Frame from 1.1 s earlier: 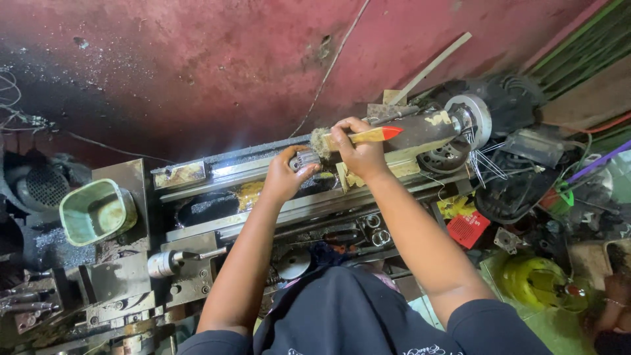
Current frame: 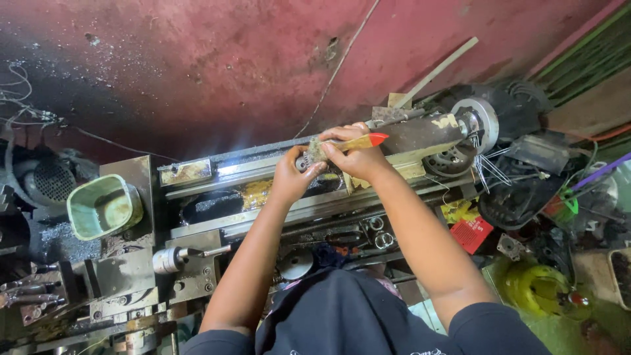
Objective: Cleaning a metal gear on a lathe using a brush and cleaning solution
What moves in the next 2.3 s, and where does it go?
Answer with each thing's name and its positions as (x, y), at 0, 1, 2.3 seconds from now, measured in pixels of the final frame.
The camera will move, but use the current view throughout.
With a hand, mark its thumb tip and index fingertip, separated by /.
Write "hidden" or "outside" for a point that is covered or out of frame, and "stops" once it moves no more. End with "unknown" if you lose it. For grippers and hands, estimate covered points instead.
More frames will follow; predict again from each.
wooden brush with red tip: (349, 145) (359, 136) (358, 138)
right hand: (323, 147)/(319, 142) (336, 143)/(335, 143) (338, 135)/(341, 142)

